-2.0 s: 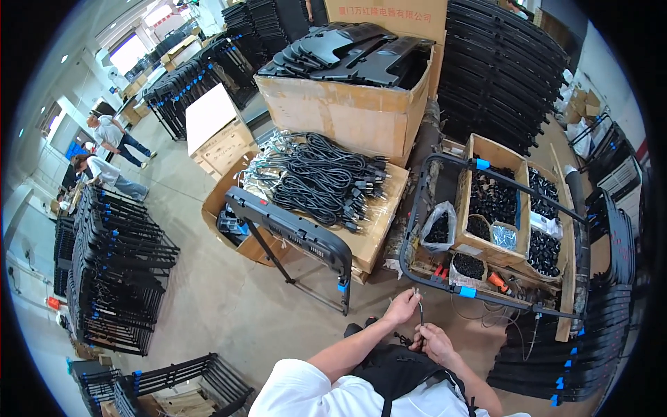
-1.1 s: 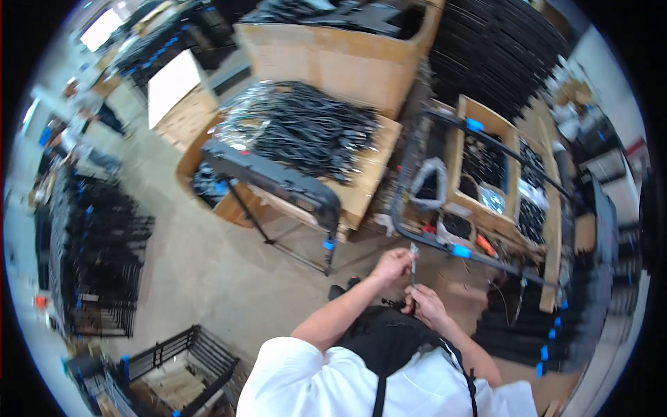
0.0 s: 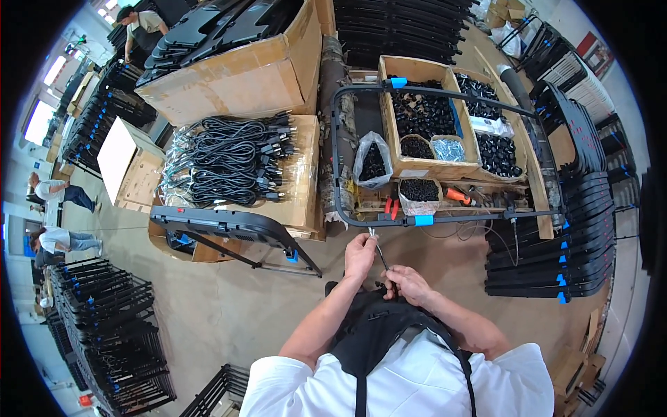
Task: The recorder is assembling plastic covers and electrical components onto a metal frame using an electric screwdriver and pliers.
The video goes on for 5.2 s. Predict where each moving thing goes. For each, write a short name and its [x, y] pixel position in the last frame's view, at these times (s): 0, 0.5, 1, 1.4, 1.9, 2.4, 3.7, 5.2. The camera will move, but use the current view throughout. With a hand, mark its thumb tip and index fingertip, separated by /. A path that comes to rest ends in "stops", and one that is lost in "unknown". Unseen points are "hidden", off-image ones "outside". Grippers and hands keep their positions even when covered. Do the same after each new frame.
black power cord: [384, 261] [385, 260] [382, 249] [369, 231] [384, 232] [379, 207] [365, 214] [371, 216]
left hand: [375, 236]/[375, 239] [371, 233]/[376, 235] [363, 244]/[353, 240] [377, 269]/[381, 273] [375, 260]/[383, 264] [372, 247]/[372, 249] [370, 237]/[377, 240] [371, 238]/[376, 239]
right hand: [388, 273]/[383, 276] [387, 270]/[381, 273] [384, 257]/[378, 261] [378, 232]/[380, 236] [374, 202]/[383, 212] [375, 160]/[371, 170] [355, 184]/[361, 194] [370, 165]/[372, 166]

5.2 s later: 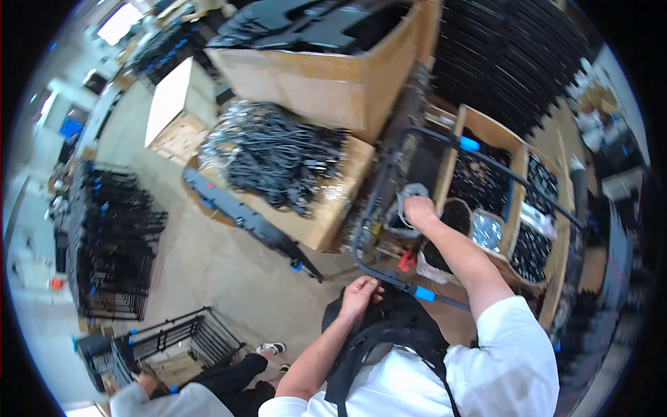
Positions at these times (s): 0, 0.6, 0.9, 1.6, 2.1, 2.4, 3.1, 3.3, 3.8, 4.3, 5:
black power cord: [385, 261] [397, 247] [406, 255] [390, 259] [392, 263] [377, 277] [384, 277] [376, 276] [373, 280] [373, 276] [382, 275]
small black cord clip: hidden [420, 196] [436, 213] [381, 280] [389, 281] [377, 276] stops
left hand: [374, 280]/[378, 283] [381, 275]/[385, 279] [388, 276]/[390, 281] [380, 276]/[380, 280] [388, 277]/[387, 288] [384, 278]/[385, 275] [383, 279]/[386, 280] [378, 279]/[383, 282] stops
right hand: [409, 210]/[410, 210] [423, 198]/[424, 195] [437, 213]/[436, 208] [386, 280]/[381, 281] [390, 285]/[389, 288] [372, 274]/[374, 271] [382, 279]/[385, 274] [376, 279]/[378, 273] [376, 285]/[371, 280] [373, 282]/[369, 277] [380, 298]/[383, 292]

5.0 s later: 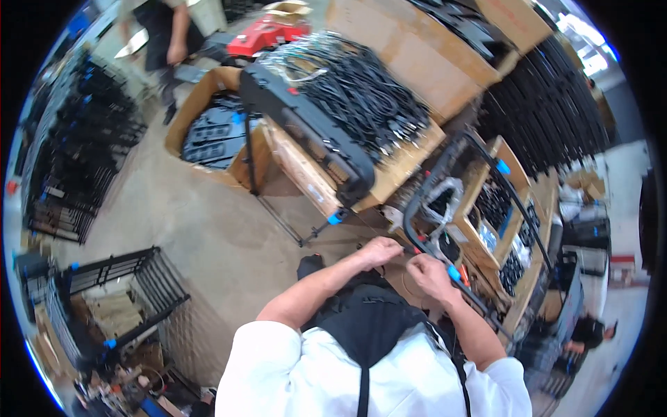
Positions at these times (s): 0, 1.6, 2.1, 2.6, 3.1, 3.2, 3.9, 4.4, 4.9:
black power cord: [410, 248] [397, 265] [398, 270] [403, 272] [407, 269] [415, 267] [405, 259] [405, 257] [413, 253]
red-handled pliers: [419, 250] [406, 285] [409, 276] [408, 274] [405, 276] [403, 276] [404, 269] [393, 270] [395, 283]
left hand: [400, 249]/[401, 255] [408, 250]/[408, 257] [408, 251]/[407, 259] [408, 251]/[406, 261] [405, 252]/[402, 255] [413, 240]/[405, 242] [426, 235]/[414, 231] stops
right hand: [411, 268]/[412, 264] [397, 298]/[401, 288] [401, 292]/[420, 270] [401, 295]/[420, 268] [399, 294]/[419, 269] [397, 292]/[418, 268] [381, 281]/[409, 262] [382, 281]/[410, 262] [387, 291]/[387, 285]

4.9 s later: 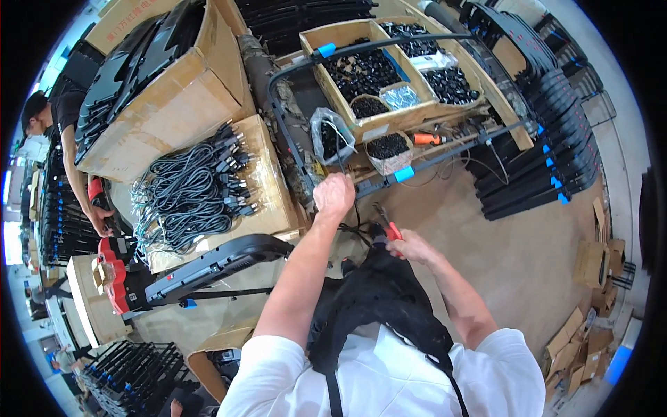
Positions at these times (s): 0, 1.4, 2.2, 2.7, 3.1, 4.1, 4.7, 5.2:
red-handled pliers: [390, 226] [366, 179] stops
orange electric screwdriver: [427, 139] [427, 139] [427, 139] [427, 139] [427, 139] [427, 139] [449, 141] [491, 169]
black vented plastic cover: hidden [158, 35] [299, 109] [308, 136] [309, 132] [301, 125] stops
handful of black screws: hidden hidden hidden hidden hidden hidden [382, 159] [390, 138]
left hand: [350, 176]/[342, 184] [154, 67]/[166, 50] [366, 165]/[370, 185] [321, 196]/[302, 189] [321, 194]/[301, 185] [382, 167]/[384, 165] [388, 152]/[389, 155] [394, 130]/[397, 131]
right hand: [391, 241]/[388, 234] [423, 180]/[422, 183] [327, 100]/[321, 100] [333, 143]/[332, 130] [338, 145]/[338, 132] [416, 145]/[412, 151] [443, 141]/[437, 140] [478, 174]/[478, 157]

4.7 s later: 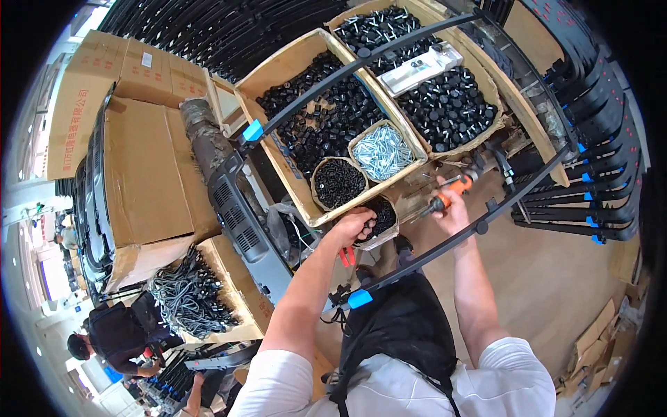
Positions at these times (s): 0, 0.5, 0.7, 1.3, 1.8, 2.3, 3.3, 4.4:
orange electric screwdriver: [452, 190] [471, 302] [449, 291] [299, 291] [262, 297] [224, 296] [202, 262] [212, 270]
handful of black screws: [367, 225] [358, 231] [350, 242] [291, 264] [280, 264] [272, 270] hidden hidden
left hand: [374, 214]/[376, 218] [361, 220]/[368, 216] [344, 234]/[353, 231] [285, 259]/[287, 252] [275, 259]/[276, 252] [263, 267]/[272, 259] [273, 264]/[265, 256] [272, 264]/[264, 257]
right hand: [445, 190]/[439, 183] [455, 302]/[464, 271] [422, 299]/[428, 262] [298, 292]/[290, 254] [271, 292]/[266, 256] [241, 290]/[229, 259] [215, 267]/[204, 242] [226, 273]/[213, 252]

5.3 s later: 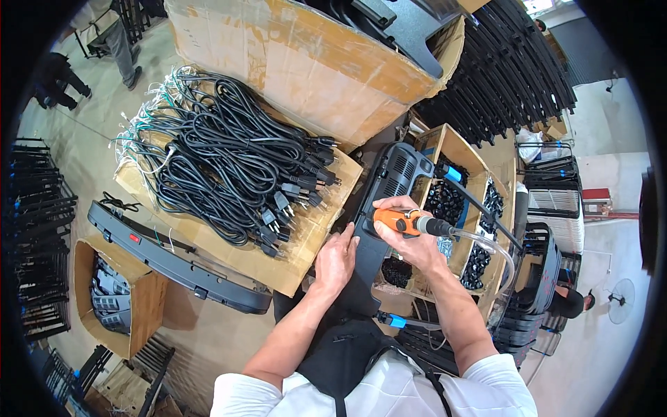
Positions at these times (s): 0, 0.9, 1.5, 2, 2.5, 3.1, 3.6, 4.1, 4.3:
orange electric screwdriver: [403, 221] [457, 288] [450, 328] [424, 346] [416, 354] [421, 349] [414, 342] [407, 336] [406, 335]
handful of black screws: hidden [372, 275] [376, 303] [362, 301] [356, 319] hidden hidden [316, 304] [334, 319]
left hand: [357, 240]/[351, 225] [367, 266]/[375, 266] [376, 294]/[381, 296] [365, 288]/[371, 292] [357, 310]/[363, 317] [330, 286]/[322, 262] [330, 286]/[321, 263] [313, 292]/[322, 290] [332, 308]/[341, 308]
right hand: [379, 226]/[384, 208] [446, 290]/[458, 266] [437, 331]/[450, 311] [406, 346]/[421, 329] [398, 351]/[418, 334] [402, 346]/[420, 331] [394, 341]/[407, 326] [388, 337]/[395, 325] [387, 336]/[395, 323]

